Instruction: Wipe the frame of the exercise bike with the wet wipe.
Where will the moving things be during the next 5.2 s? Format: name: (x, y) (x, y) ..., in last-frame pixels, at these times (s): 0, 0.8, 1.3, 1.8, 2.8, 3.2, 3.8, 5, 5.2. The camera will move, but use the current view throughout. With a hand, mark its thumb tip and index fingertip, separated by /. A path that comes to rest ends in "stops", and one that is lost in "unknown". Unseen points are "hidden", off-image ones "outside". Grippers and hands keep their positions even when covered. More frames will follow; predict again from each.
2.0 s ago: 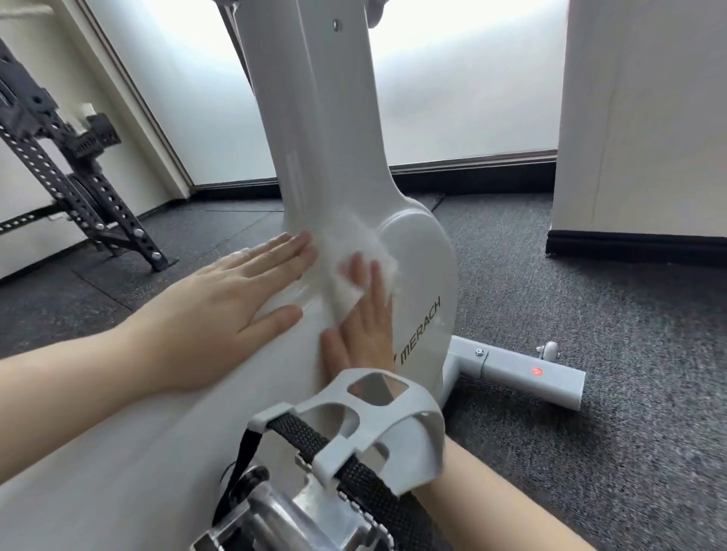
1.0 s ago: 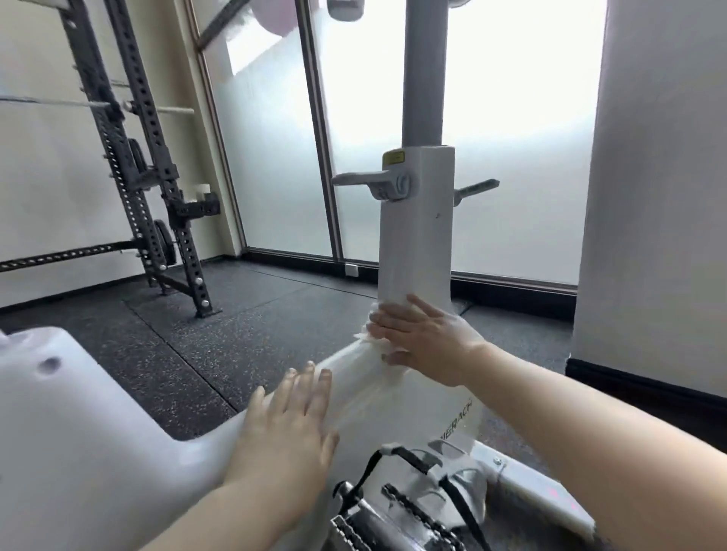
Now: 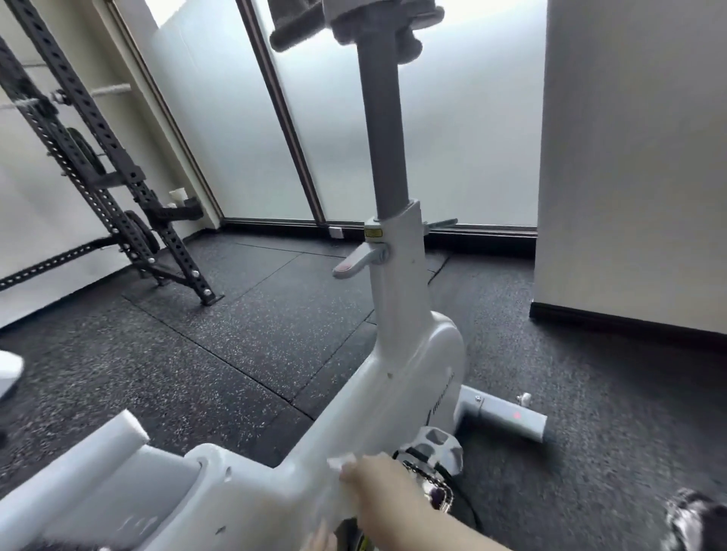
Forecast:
white wet wipe: (342, 464) (41, 527) outside outside outside outside outside outside outside

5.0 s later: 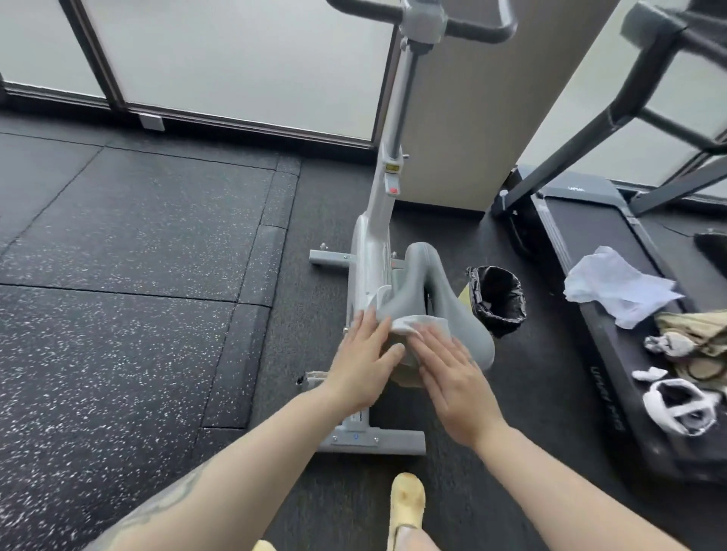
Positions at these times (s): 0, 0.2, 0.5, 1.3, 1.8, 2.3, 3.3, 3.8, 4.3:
white wet wipe: (420, 329) (456, 301) (491, 338) (486, 320) (472, 330) (468, 312) (348, 310) (289, 286) (299, 279)
left hand: (400, 340)/(388, 309) (420, 342)/(406, 302) (428, 335)/(410, 293) (422, 335)/(397, 299) (424, 334)/(401, 304) (426, 345)/(420, 307) (307, 322)/(326, 316) (222, 228)/(235, 235) (264, 219)/(274, 231)
right hand: (422, 367)/(404, 333) (447, 330)/(444, 301) (469, 373)/(481, 333) (485, 344)/(476, 312) (457, 358)/(440, 322) (447, 330)/(449, 294) (336, 310)/(325, 311) (298, 294)/(282, 286) (314, 276)/(327, 280)

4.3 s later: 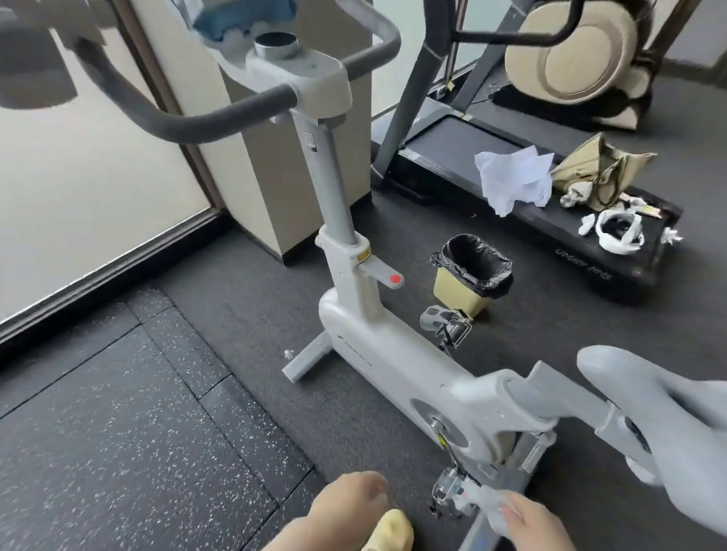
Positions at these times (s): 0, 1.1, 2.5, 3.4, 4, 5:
white wet wipe: (483, 502) (385, 315) (361, 335) (374, 354) (383, 367) (342, 324)
left hand: (384, 493)/(392, 482) (363, 327)/(365, 330) (331, 301)/(330, 287) (319, 311)/(328, 310) (326, 308)/(321, 294) (322, 303)/(326, 295)
right hand: (501, 485)/(498, 463) (379, 319)/(392, 319) (358, 351)/(352, 337) unknown

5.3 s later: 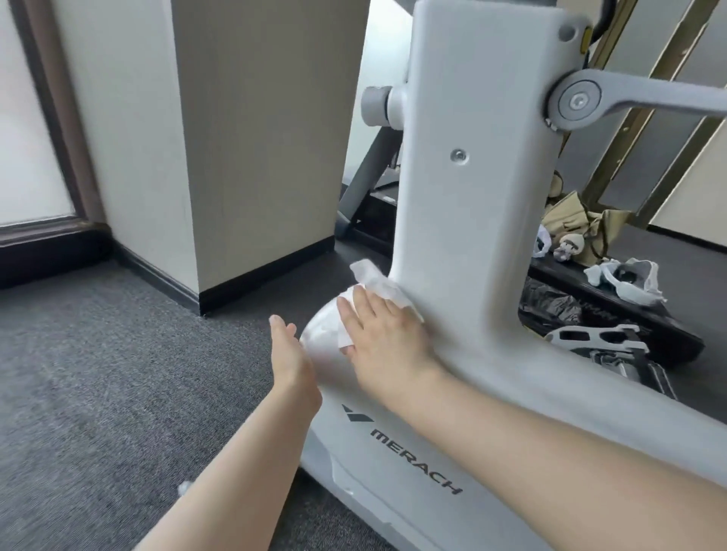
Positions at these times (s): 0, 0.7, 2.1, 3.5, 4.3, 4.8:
white wet wipe: (369, 298) (339, 301) outside outside outside outside
left hand: (281, 312)/(296, 319) (301, 308)/(322, 315) (617, 445)/(620, 388) (660, 534)/(640, 445) (640, 529)/(612, 446) outside/(645, 453)
right hand: (339, 329)/(345, 278) (316, 356)/(313, 319) outside outside outside outside

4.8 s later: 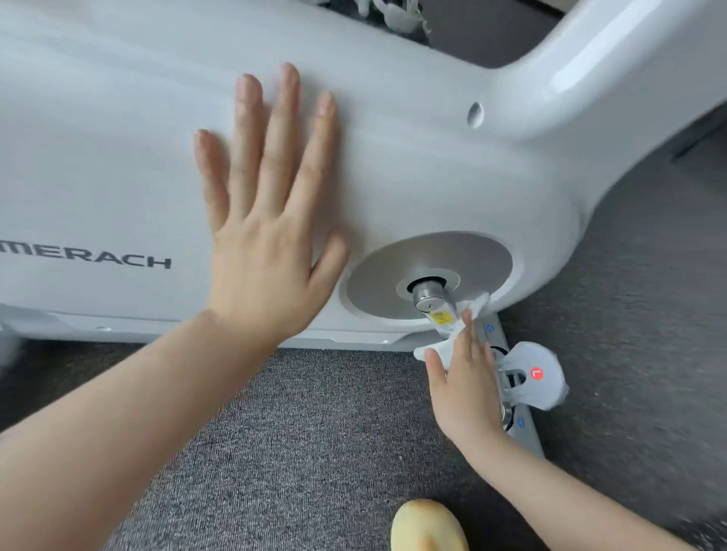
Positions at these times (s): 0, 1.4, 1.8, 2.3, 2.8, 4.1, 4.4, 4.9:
white wet wipe: (454, 331) (542, 330) (549, 336) (580, 325) (578, 331) (576, 356) (534, 380) (556, 382)
metal bike pedal with gray toe cage: (517, 382) (484, 399) (488, 396) (491, 395) stops
left hand: (333, 232)/(310, 99) (455, 392)/(466, 402) (475, 393)/(465, 399) (473, 395)/(471, 400) (472, 390)/(469, 399) (461, 383)/(467, 389) (460, 383)/(469, 391) (457, 387)/(452, 393)
right hand: (431, 345)/(468, 305) (557, 308)/(547, 304) (561, 315)/(542, 302) (589, 297)/(584, 276) (590, 308)/(581, 287) (555, 368)/(539, 343) (545, 403)/(531, 377) (563, 367)/(562, 395)

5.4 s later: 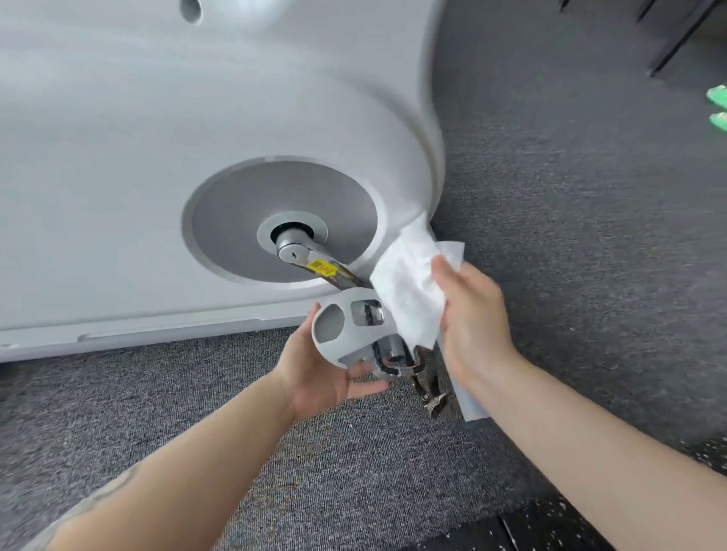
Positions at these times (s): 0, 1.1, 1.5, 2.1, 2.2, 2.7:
white wet wipe: (413, 278) (466, 232) (388, 284) (356, 294) (371, 233) (224, 130)
metal bike pedal with gray toe cage: (369, 333) (371, 339) (349, 344) (326, 346) (355, 334) (355, 334)
left hand: (330, 306)/(378, 323) (330, 329)/(345, 323) (336, 323)/(345, 322) (308, 299)/(327, 323) (283, 338)/(291, 313) outside
right hand: (429, 261)/(419, 275) (474, 257)/(461, 242) (374, 321)/(353, 303) (335, 327)/(309, 305) (383, 247)/(367, 210) (226, 164)/(147, 121)

